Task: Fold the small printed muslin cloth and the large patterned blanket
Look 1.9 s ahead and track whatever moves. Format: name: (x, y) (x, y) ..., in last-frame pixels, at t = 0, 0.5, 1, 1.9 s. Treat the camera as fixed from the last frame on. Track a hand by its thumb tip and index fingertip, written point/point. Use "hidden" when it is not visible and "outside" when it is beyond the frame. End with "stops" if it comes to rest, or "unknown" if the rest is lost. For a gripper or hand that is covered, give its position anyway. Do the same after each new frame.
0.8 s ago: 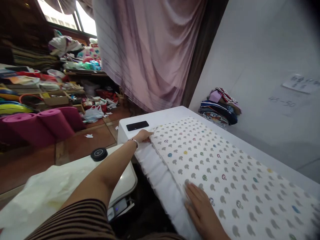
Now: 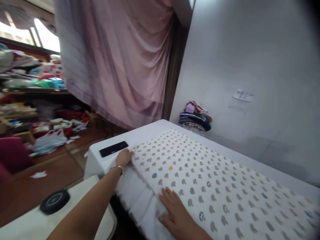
white mushroom-print muslin cloth: (213, 183) (248, 220) (242, 203) (250, 212)
left hand: (133, 152)/(131, 156) (213, 159)/(211, 159) outside outside
right hand: (162, 222)/(160, 197) (247, 205)/(236, 196) outside outside

